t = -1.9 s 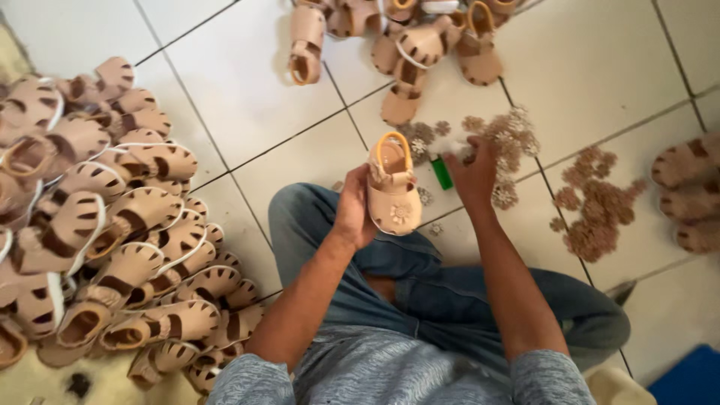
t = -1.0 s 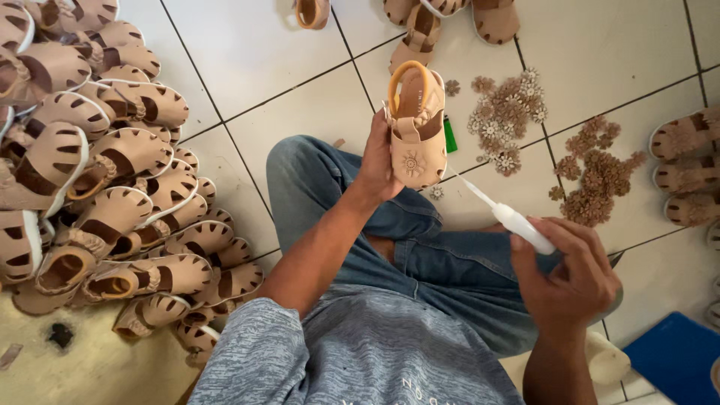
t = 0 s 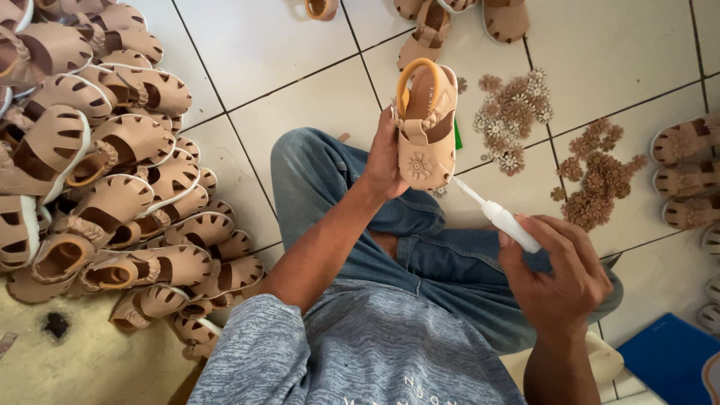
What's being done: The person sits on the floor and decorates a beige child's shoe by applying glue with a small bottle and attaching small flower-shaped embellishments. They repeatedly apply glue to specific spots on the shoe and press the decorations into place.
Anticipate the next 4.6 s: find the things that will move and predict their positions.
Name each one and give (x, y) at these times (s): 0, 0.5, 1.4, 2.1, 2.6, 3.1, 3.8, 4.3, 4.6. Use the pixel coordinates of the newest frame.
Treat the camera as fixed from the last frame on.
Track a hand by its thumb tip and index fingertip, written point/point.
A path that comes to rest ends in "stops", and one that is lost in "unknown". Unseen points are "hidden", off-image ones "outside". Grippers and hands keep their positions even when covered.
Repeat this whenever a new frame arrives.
beige child's shoe with orange heel trim: (426, 126) (416, 144) (414, 168) (414, 182) (424, 192) (408, 164) (446, 163) (462, 171) (464, 160)
small white glue bottle: (507, 224) (494, 244) (488, 265) (490, 282) (498, 291) (545, 194) hidden hidden hidden
left hand: (398, 104)/(433, 104) (391, 123)/(423, 118) (388, 147)/(424, 149) (387, 162)/(421, 162) (396, 172)/(428, 168) (379, 149)/(411, 141) (428, 142)/(460, 138) (452, 154)/(478, 150) (448, 141)/(479, 137)
right hand: (508, 227)/(526, 223) (496, 245)/(512, 242) (491, 267)/(505, 263) (490, 283)/(505, 280) (499, 292)/(515, 290) (541, 210)/(551, 201) (523, 156)/(533, 149) (569, 175)/(575, 174) (555, 163)/(561, 160)

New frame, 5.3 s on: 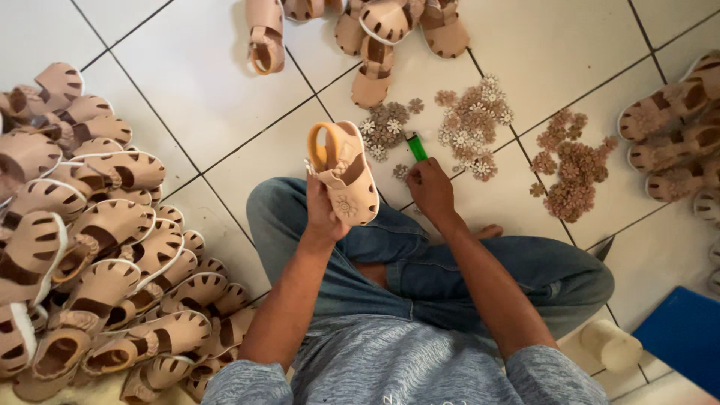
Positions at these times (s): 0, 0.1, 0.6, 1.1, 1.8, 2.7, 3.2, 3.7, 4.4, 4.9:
beige child's shoe with orange heel trim: (344, 174) (344, 175) (349, 175) (346, 182) (343, 183) (372, 198) (385, 202) (386, 199) (380, 206) (389, 215)
pale flower embellishment: (401, 172) (401, 172) (412, 160) (403, 168) (400, 169) (429, 236) (412, 240) (402, 245) (395, 245) (405, 260)
left hand: (313, 159)/(351, 151) (311, 161)/(352, 152) (321, 159)/(357, 153) (316, 165)/(354, 159) (310, 170)/(345, 160) (336, 186)/(376, 178) (350, 188)/(383, 181) (352, 187)/(379, 173) (347, 190)/(380, 186) (362, 192)/(399, 196)
right hand: (407, 179)/(413, 172) (405, 180)/(412, 169) (421, 166)/(419, 162) (414, 167)/(417, 160) (395, 171)/(405, 167) (438, 242)/(437, 228) (426, 241)/(423, 240) (415, 244)/(421, 245) (407, 246)/(413, 247) (409, 258)/(414, 230)

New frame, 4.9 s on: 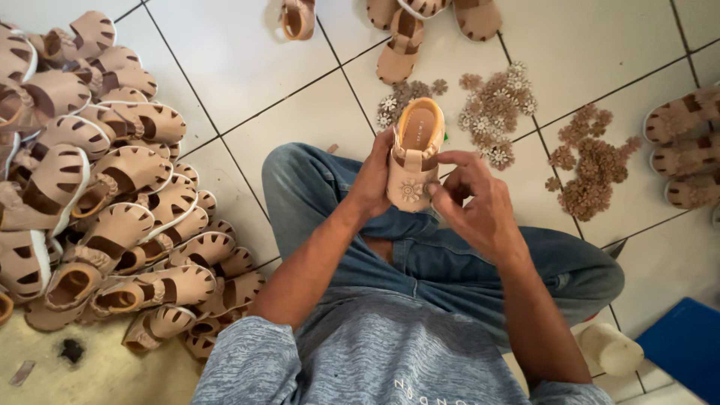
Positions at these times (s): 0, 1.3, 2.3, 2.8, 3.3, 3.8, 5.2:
beige child's shoe with orange heel trim: (414, 155) (463, 266) (472, 214) (459, 183) (446, 174) (433, 158) (396, 127)
pale flower embellishment: (430, 189) hidden hidden hidden (440, 209) (453, 199) (424, 145)
left hand: (390, 129)/(426, 136) (452, 225)/(473, 253) (473, 166)/(496, 185) (456, 140)/(478, 166) (436, 134)/(467, 154) (407, 133)/(440, 132) (369, 138)/(388, 118)
right hand: (434, 187)/(442, 159) (463, 307)/(462, 304) (454, 258)/(453, 252) (451, 220)/(456, 219) (457, 213)/(449, 204) (462, 210)/(474, 189) (455, 109)/(472, 109)

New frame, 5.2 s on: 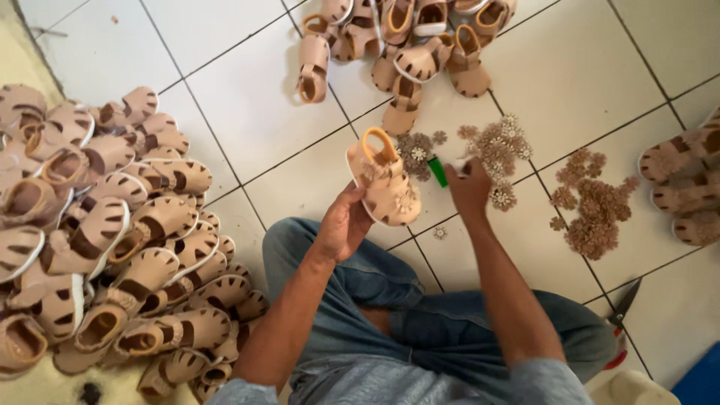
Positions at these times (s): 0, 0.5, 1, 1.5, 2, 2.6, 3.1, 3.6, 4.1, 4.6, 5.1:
beige child's shoe with orange heel trim: (384, 179) (397, 192) (396, 197) (396, 200) (396, 201) (397, 203) (398, 207) (396, 208) (369, 201) (355, 204) (364, 205)
small white glue bottle: (459, 166) (497, 293) (456, 313) (449, 314) (448, 319) (457, 320) (453, 317) (455, 315) (474, 232) (442, 203) (445, 199)
pale flower embellishment: (409, 194) (433, 199) (436, 205) (438, 210) (438, 211) (438, 211) (439, 216) (437, 216) (404, 207) (387, 205) (395, 207)
left hand: (359, 189)/(377, 171) (385, 219)/(384, 190) (387, 225)/(385, 192) (385, 228)/(385, 193) (388, 229)/(388, 195) (387, 229)/(387, 197) (387, 233)/(390, 202) (385, 235)/(386, 204) (355, 228)/(355, 195) (341, 225)/(343, 199) (350, 225)/(353, 198)
right hand: (443, 160)/(458, 159) (514, 280)/(521, 260) (492, 282)/(502, 272) (488, 284)/(497, 274) (488, 287)/(498, 278) (491, 291)/(504, 282) (485, 290)/(497, 281) (486, 292)/(498, 284) (462, 217)/(475, 209) (437, 206)/(447, 194) (564, 200)/(574, 199)

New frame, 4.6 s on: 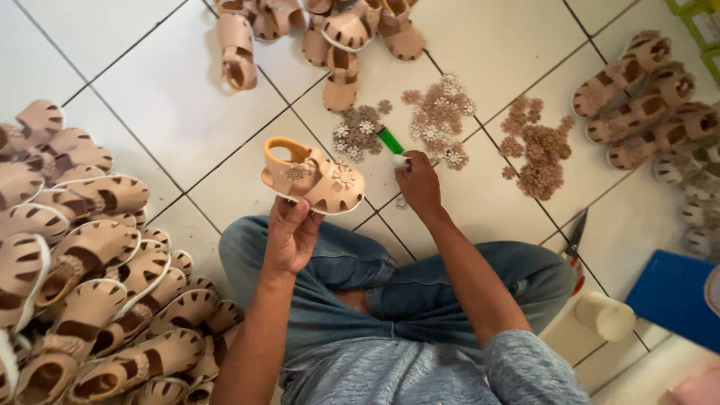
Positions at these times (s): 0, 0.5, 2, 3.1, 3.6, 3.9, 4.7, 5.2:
beige child's shoe with orange heel trim: (314, 178) (324, 178) (402, 163) (399, 179) (399, 183) (400, 184) (425, 203) (427, 205)
brown flower embellishment: hidden hidden (536, 176) (435, 206) (431, 206) (422, 209) hidden hidden
left hand: (303, 201)/(300, 175) (313, 200)/(311, 173) (391, 188)/(387, 159) (395, 207)/(386, 171) (395, 212)/(387, 174) (386, 203)/(393, 179) (395, 187)/(423, 201) (399, 189)/(419, 200)
right hand: (397, 169)/(405, 156) (512, 142)/(521, 140) (548, 177)/(544, 175) (441, 205)/(443, 208) (437, 207)/(441, 212) (456, 213)/(458, 216) (404, 236)/(408, 231) (407, 237)/(409, 232)

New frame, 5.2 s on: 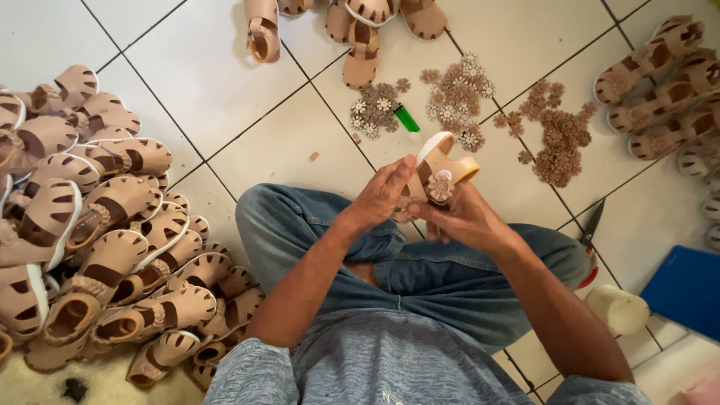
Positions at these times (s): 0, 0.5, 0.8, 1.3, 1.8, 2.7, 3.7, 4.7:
beige child's shoe with orange heel trim: (435, 177) (431, 176) (424, 167) (421, 167) (421, 172) (405, 166) (423, 169) (321, 109)
brown flower embellishment: hidden (410, 202) (409, 190) (407, 198) (402, 200) (391, 189) hidden hidden
left hand: (408, 158)/(428, 174) (398, 156)/(429, 165) (392, 148)/(429, 155) (388, 153)/(421, 156) (389, 156)/(423, 160) (377, 157)/(415, 157) (395, 164)/(416, 160) (366, 75)/(357, 33)
right hand: (414, 206)/(416, 203) (427, 194)/(431, 181) (428, 206)/(429, 186) (446, 189)/(455, 175) (431, 189)/(430, 169) (453, 166)/(451, 147) (431, 192)/(433, 172) (440, 193)/(442, 177)

